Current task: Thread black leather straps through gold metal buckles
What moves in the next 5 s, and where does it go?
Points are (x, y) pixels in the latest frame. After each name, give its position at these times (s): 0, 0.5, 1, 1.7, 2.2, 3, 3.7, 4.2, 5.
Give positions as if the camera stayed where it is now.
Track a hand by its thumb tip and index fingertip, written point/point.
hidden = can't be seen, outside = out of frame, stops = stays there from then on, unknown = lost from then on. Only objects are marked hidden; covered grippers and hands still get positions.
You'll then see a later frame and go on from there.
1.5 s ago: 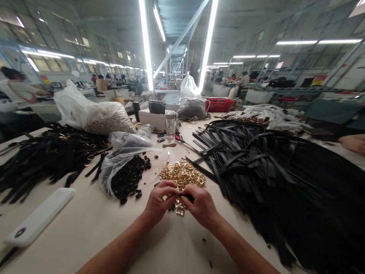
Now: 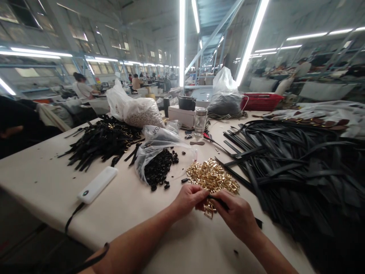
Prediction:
black leather strap: (221, 202) (234, 197) (233, 196) (233, 196) (233, 195) (229, 200) (226, 203) (227, 202) (229, 200)
gold metal buckle: hidden hidden hidden hidden (212, 206) (204, 194) (209, 193) (206, 190) (186, 182)
left hand: (208, 189)/(206, 201) (187, 170)/(187, 169) (185, 184)/(186, 182) (209, 212)/(208, 209) (213, 209)/(211, 215) (206, 185)/(204, 189) (210, 192)/(205, 195) (207, 187)/(202, 189) (190, 182)/(188, 186)
right hand: (213, 200)/(212, 201) (227, 192)/(227, 195) (226, 192)/(227, 196) (226, 192)/(228, 195) (225, 192)/(226, 194) (220, 194)/(220, 196) (216, 196)/(217, 199) (217, 196)/(218, 198) (220, 195)/(221, 197)

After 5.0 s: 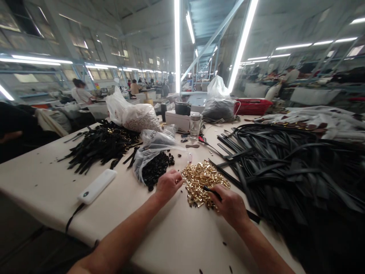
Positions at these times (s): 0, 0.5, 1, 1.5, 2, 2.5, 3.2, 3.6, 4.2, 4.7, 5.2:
black leather strap: (218, 196) (217, 197) (215, 196) (214, 198) (216, 197) (213, 197) (211, 197) (211, 197) (212, 197) (210, 201) (210, 201)
gold metal buckle: (180, 181) (180, 197) (180, 197) (180, 197) hidden hidden hidden hidden hidden hidden hidden
small black keeper loop: hidden hidden (163, 182) (181, 178) (200, 187) (200, 187) (201, 193) (200, 192) (202, 194) (206, 200) hidden
left hand: (184, 181)/(182, 185) (175, 194)/(174, 196) (162, 185)/(163, 184) (182, 181)/(180, 179) (199, 186)/(196, 188) (200, 188)/(197, 186) (202, 194)/(198, 192) (200, 190)/(197, 191) (203, 192)/(200, 192) (206, 199)/(203, 198) (199, 191)/(194, 190)
right hand: (210, 192)/(211, 194) (209, 193)/(210, 194) (209, 193)/(210, 195) (207, 194)/(207, 196) (209, 192)/(207, 194) (207, 193)/(208, 197) (206, 195)/(210, 201) (207, 195)/(208, 199) (206, 195)/(209, 200) (200, 205)/(203, 180) (205, 200)/(206, 200)

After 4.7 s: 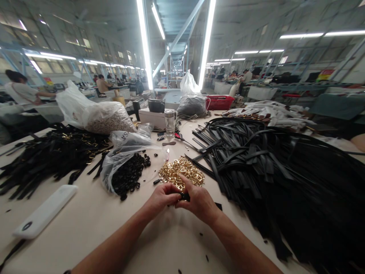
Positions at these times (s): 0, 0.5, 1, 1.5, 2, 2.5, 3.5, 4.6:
black leather strap: (186, 196) (186, 196) (191, 187) (190, 189) (186, 187) (183, 188) (182, 188) (185, 190)
gold metal buckle: hidden hidden (158, 199) (161, 195) (176, 183) (175, 184) (178, 190) (180, 189)
left hand: (182, 195)/(179, 195) (174, 189)/(169, 189) (159, 194)/(158, 192) (161, 198)/(161, 197) (176, 181)/(174, 182) (176, 181)/(175, 181) (182, 186)/(177, 184) (179, 184)/(175, 186)
right hand: (177, 202)/(178, 177) (181, 196)/(183, 196) (186, 187)/(188, 189) (185, 188)/(186, 189) (182, 190)/(178, 188) (181, 191)/(181, 194) (180, 193)/(181, 199) (185, 190)/(187, 197)

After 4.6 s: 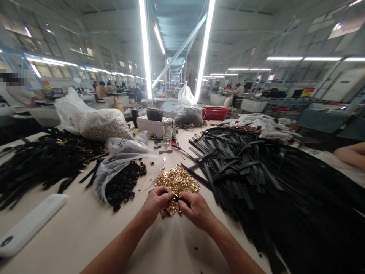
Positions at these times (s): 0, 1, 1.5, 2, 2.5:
black leather strap: (180, 200) (175, 195) (175, 198) (175, 194) (180, 198)
left hand: (174, 194)/(170, 196) (176, 196)/(175, 193) (175, 195)/(176, 193) (176, 195)/(174, 195) (175, 196)/(177, 192)

